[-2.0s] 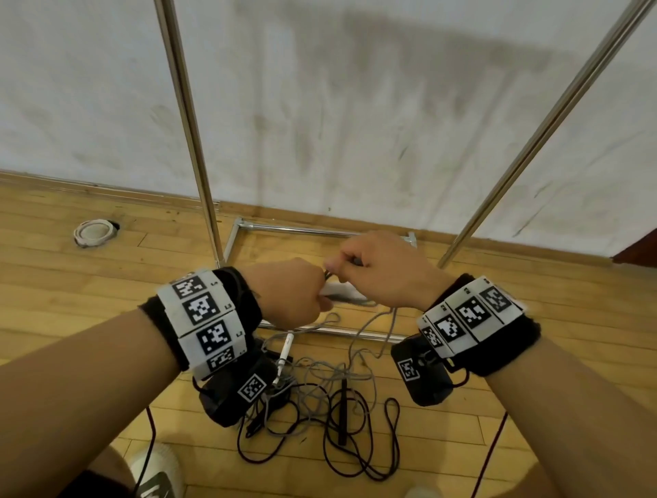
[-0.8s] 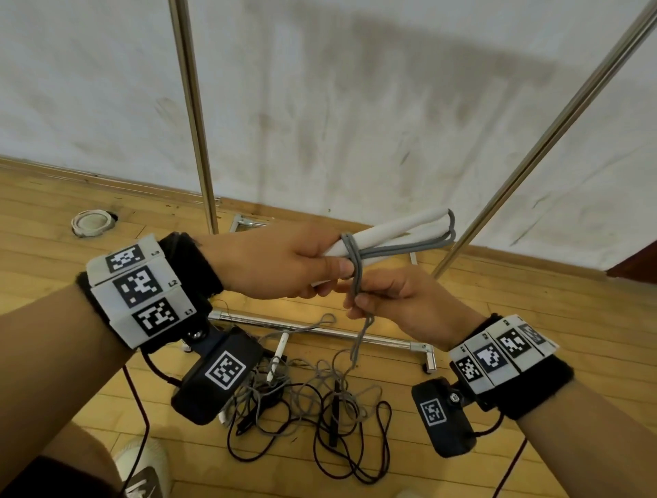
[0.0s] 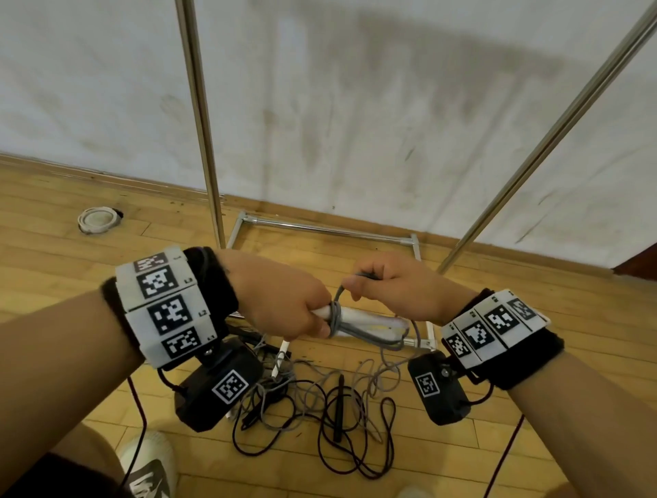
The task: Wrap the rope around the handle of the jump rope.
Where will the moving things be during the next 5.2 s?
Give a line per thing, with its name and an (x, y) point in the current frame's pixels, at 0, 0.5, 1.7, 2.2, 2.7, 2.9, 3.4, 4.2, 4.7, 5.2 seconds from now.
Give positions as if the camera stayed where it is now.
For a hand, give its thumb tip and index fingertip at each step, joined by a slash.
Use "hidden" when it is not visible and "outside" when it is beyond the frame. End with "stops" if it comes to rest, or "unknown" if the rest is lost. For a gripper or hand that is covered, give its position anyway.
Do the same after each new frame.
gray jump rope with white handles: (351, 320) (343, 236) (376, 312) (346, 277) (365, 228) (372, 238) (375, 311) (360, 241) (371, 226) (374, 300)
left hand: (331, 327)/(306, 330) (333, 251)/(314, 262) (351, 321)/(324, 322) (332, 285)/(306, 291) (350, 244)/(331, 255) (357, 253)/(351, 266) (351, 320)/(327, 324) (345, 256)/(333, 266) (350, 241)/(340, 258) (347, 308)/(324, 316)
right hand: (339, 275)/(351, 301) (356, 268)/(340, 258) (359, 281)/(383, 302) (359, 260)/(360, 280) (369, 265)/(358, 285) (372, 277)/(355, 279) (371, 295)/(383, 303) (363, 252)/(380, 257) (383, 255)/(373, 268) (381, 298)/(396, 303)

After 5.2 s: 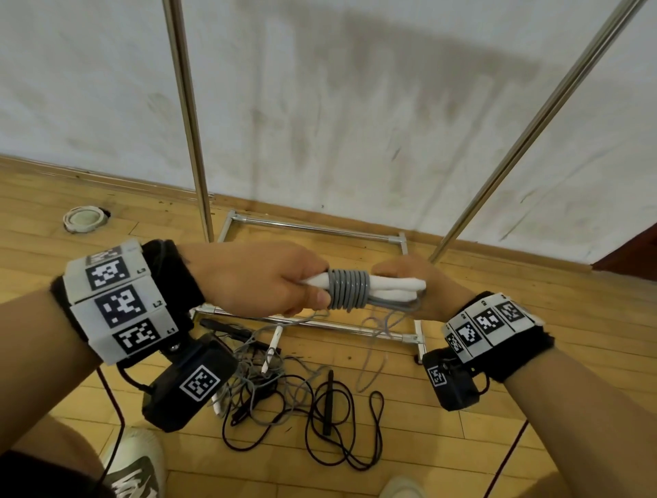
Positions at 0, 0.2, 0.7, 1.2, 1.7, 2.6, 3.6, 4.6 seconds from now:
gray jump rope with white handles: (357, 289) (346, 310) (327, 241) (343, 239) (351, 294) (339, 240) (340, 289) (343, 219)
left hand: (331, 295)/(308, 303) (324, 316)/(300, 318) (312, 250)/(293, 261) (322, 248)/(310, 262) (327, 299)/(302, 306) (320, 249)/(300, 260) (316, 295)/(295, 300) (321, 232)/(308, 244)
right hand: (365, 289)/(379, 293) (349, 279)/(378, 287) (361, 263)/(340, 255) (356, 261)/(348, 276) (369, 294)/(385, 295) (371, 278)/(357, 263) (372, 270)/(383, 282) (374, 240)/(366, 251)

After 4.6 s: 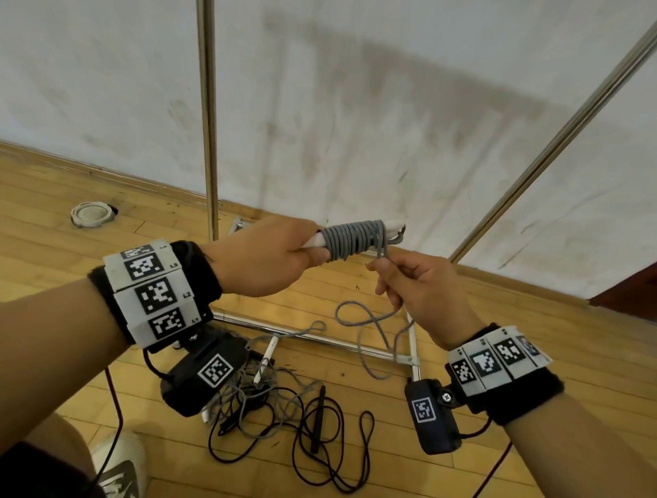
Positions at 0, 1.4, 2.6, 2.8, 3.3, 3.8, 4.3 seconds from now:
gray jump rope with white handles: (351, 238) (337, 297) (355, 280) (354, 309) (336, 300) (346, 255) (356, 240)
left hand: (329, 249)/(316, 259) (314, 301)/(297, 305) (328, 285)/(316, 298) (327, 310)/(306, 321) (314, 305)/(295, 307) (327, 263)/(312, 273) (338, 251)/(326, 266)
right hand: (379, 261)/(371, 271) (379, 258)/(378, 284) (370, 293)/(370, 305) (370, 309)/(381, 313) (372, 282)/(372, 300) (372, 261)/(360, 271) (376, 258)/(363, 281)

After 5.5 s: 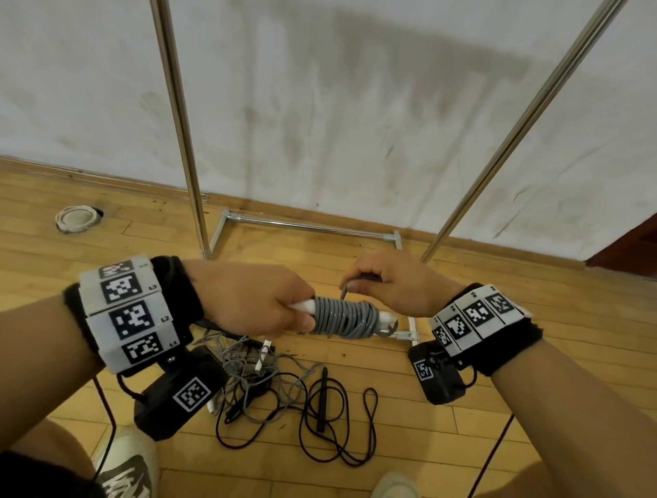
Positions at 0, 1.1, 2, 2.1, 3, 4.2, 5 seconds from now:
gray jump rope with white handles: (343, 317) (337, 209) (327, 243) (323, 251) (310, 217) (308, 229) (305, 245)
left hand: (316, 319)/(296, 326) (314, 221)/(310, 239) (329, 203)/(324, 243) (340, 214)/(335, 240) (339, 224)/(309, 227) (338, 239)/(306, 237) (331, 261)/(301, 235)
right hand: (346, 284)/(341, 288) (354, 228)/(342, 243) (341, 263)/(344, 233) (329, 261)/(333, 235) (366, 226)/(361, 215) (341, 235)/(340, 219) (331, 245)/(331, 243)

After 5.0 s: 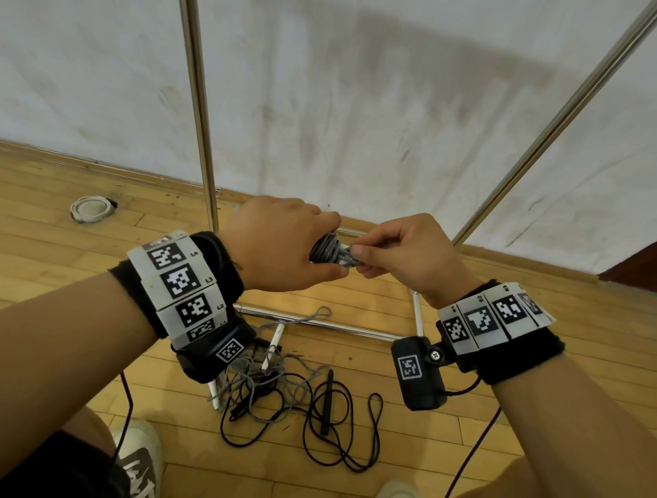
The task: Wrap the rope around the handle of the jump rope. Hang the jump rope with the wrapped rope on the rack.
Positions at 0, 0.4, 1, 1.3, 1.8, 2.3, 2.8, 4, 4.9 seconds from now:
gray jump rope with white handles: (325, 249) (324, 246) (322, 240) (321, 233) (309, 276) (327, 293) (325, 278) outside outside
left hand: (352, 266)/(322, 239) (358, 267)/(323, 243) (349, 254)/(339, 245) (355, 232)/(344, 242) (348, 242)/(342, 253) (361, 232)/(361, 239) (352, 187)/(366, 184) outside (275, 254)/(269, 253)
right hand: (351, 250)/(351, 247) (359, 242)/(356, 248) (373, 224)/(365, 219) (383, 209)/(374, 204) (398, 195)/(388, 189) (403, 199)/(386, 191) (400, 146)/(390, 163) outside (309, 249)/(313, 241)

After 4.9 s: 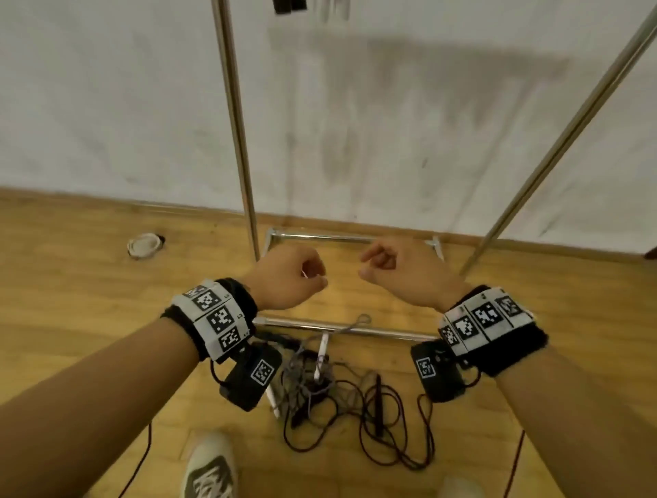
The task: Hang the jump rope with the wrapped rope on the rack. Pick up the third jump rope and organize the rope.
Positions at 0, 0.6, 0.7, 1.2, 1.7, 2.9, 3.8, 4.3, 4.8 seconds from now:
gray jump rope with white handles: (321, 355) (321, 355) (322, 351) (327, 358) (354, 318) (408, 268) (379, 270) (389, 294) (389, 284)
left hand: (328, 278)/(322, 277) (314, 361)/(313, 365) (317, 359)/(314, 368) (322, 364)/(324, 361) (344, 316)/(327, 321) (380, 256)/(381, 257) (369, 269)/(367, 268) (374, 280)/(380, 278) (364, 267)/(370, 266)
right hand: (358, 271)/(360, 263) (335, 352)/(328, 352) (331, 353)/(321, 348) (335, 361)/(334, 354) (363, 323)/(356, 315) (414, 279)/(407, 272) (387, 263)/(378, 267) (381, 272)/(382, 287) (404, 280)/(384, 266)

